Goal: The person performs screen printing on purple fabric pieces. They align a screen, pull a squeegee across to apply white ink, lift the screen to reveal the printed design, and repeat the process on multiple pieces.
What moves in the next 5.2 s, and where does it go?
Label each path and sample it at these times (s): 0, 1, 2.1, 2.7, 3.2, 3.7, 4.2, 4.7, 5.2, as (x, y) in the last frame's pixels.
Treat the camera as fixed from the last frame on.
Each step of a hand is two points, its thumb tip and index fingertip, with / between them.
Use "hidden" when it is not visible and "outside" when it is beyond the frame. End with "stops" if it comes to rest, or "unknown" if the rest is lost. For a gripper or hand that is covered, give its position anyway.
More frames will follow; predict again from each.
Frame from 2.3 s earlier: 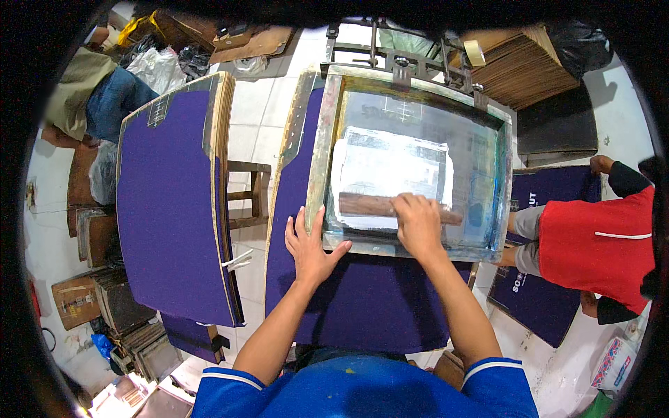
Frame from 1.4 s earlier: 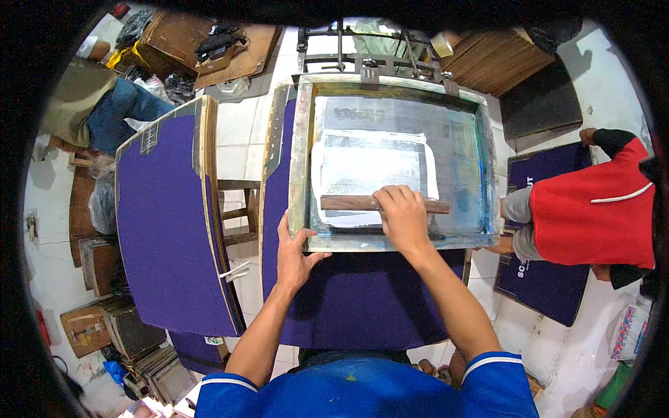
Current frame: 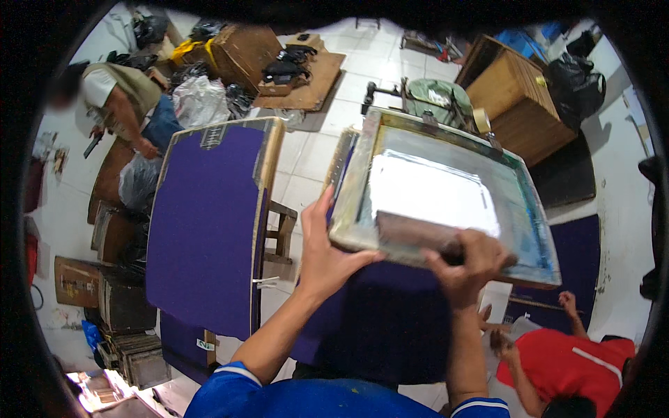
screen printing frame: (444, 199) (477, 83) (472, 92) (465, 83) (526, 125) (549, 159) (542, 153) (507, 106) (440, 213)
wooden squeegee: (441, 238) hidden hidden hidden hidden hidden hidden hidden (428, 250)
purple fabric on board: (209, 230) (210, 234) (207, 237) (285, 270) (301, 264) (388, 273) (389, 273) (394, 263) (383, 298)
left hand: (377, 258)/(326, 188) (257, 298)/(245, 284) (250, 295)/(245, 294) (210, 328)/(197, 333) (215, 332)/(215, 339) (298, 326)/(277, 317) (304, 336)/(280, 320) (309, 323)/(283, 310) (369, 270)/(369, 264)
right hand: (427, 251)/(459, 231) (503, 39)/(531, 61) (517, 50)/(524, 55) (512, 45)/(528, 51) (500, 39)/(527, 63) (481, 38)/(522, 69) (478, 28)/(521, 64) (492, 48)/(529, 66) (413, 254)/(432, 247)

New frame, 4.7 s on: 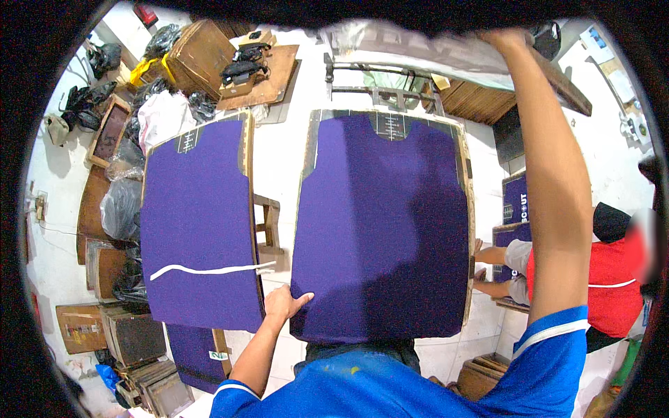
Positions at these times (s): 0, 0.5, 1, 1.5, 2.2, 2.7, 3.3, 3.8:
screen printing frame: (455, 54) (414, 162) (404, 171) stops
wooden squeegee: hidden (410, 197) (399, 205) (397, 185) (397, 167) (398, 214) (403, 204) (397, 170)
purple fabric on board: (382, 225) (379, 255) stops
left hand: (313, 298)/(285, 292) (359, 228)/(358, 224) (337, 247)/(325, 238) (363, 242)/(334, 213) (361, 241)/(333, 213) (353, 248)/(342, 229) (355, 249)/(327, 206) (357, 250)/(323, 201)
right hand: (432, 8)/(469, 18) (397, 204)/(413, 194) (400, 208)/(393, 200) (398, 186)/(391, 180) (398, 168)/(392, 164) (396, 218)/(390, 210) (403, 205)/(398, 194) (400, 174)/(393, 168)

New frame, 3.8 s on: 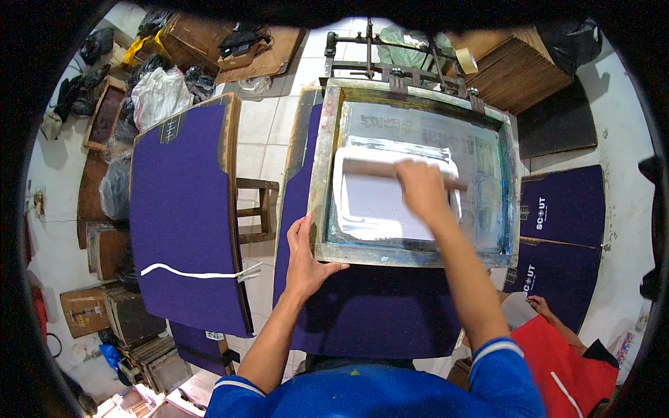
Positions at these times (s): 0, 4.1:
screen printing frame: (416, 176) (465, 52)
purple fabric on board with white strip: (185, 214) (277, 233)
left hand: (345, 268)/(308, 211) (195, 283)/(192, 289)

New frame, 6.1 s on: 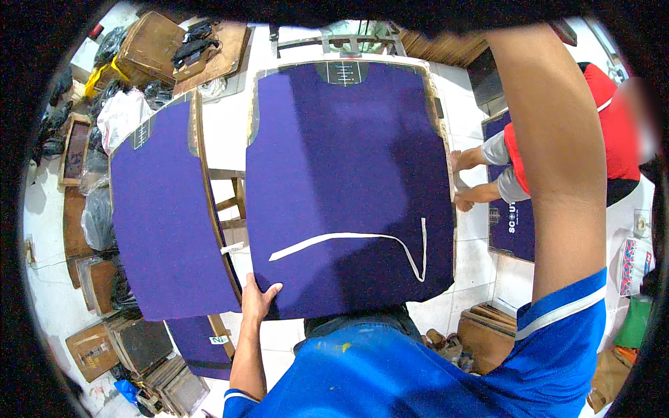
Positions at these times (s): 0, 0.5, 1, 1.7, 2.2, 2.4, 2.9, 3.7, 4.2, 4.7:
screen printing frame: (549, 29) outside outside (365, 120) stops
wooden squeegee: hidden hidden hidden (358, 151) (351, 111) (350, 100) (354, 115) (360, 169) (363, 149) (350, 95)
purple fabric on board with white strip: (348, 190) (341, 180) (333, 182) stops
left hand: (279, 287)/(259, 277) (283, 283)/(261, 276) (276, 231)/(252, 207) (303, 215)/(293, 214) (321, 201)/(279, 175) (321, 202)/(280, 177) (320, 203)/(279, 176) (317, 210)/(301, 191) (315, 208)/(286, 170) (315, 210)/(273, 162)

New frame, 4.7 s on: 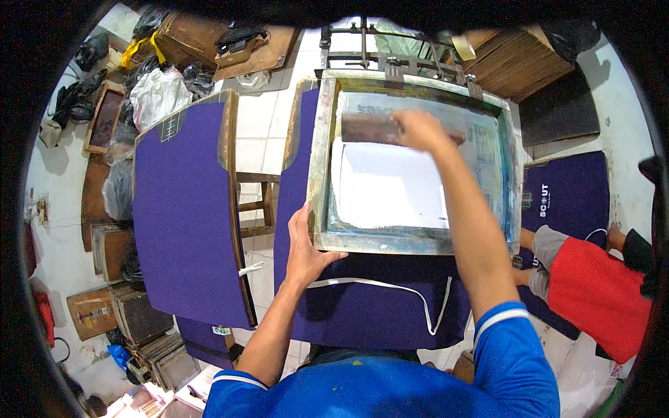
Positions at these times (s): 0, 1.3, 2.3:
screen printing frame: (413, 165) (447, 7) (473, 1)
left hand: (343, 255)/(307, 200) (249, 277)/(229, 263) (235, 177)/(224, 166)
right hand: (399, 137)/(395, 126) outside/(554, 46) (461, 340)/(469, 347)

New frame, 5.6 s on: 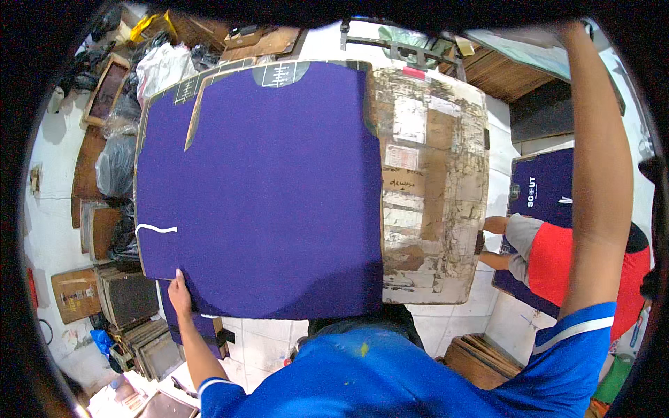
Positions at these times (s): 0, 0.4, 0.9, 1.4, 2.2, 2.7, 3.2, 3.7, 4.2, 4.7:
screen printing frame: hidden (550, 74) (612, 109) (547, 62) (465, 64) (420, 133) (420, 131) (420, 130) (419, 130) (421, 136)
wooden squeegee: hidden hidden hidden hidden (454, 28) (411, 168) (408, 144) (411, 137) (411, 159) (408, 171)
purple fabric on board: (277, 193) (323, 190) (383, 199) (387, 195) (400, 182) stops
left hand: (177, 270)/(184, 286) (220, 286)/(223, 297) (293, 284)/(273, 276) (300, 287)/(279, 277) (372, 178)/(347, 129) (344, 205)/(339, 206) (365, 203)/(327, 165) (366, 204)/(329, 166) (365, 204)/(329, 165) (359, 209)/(344, 180)

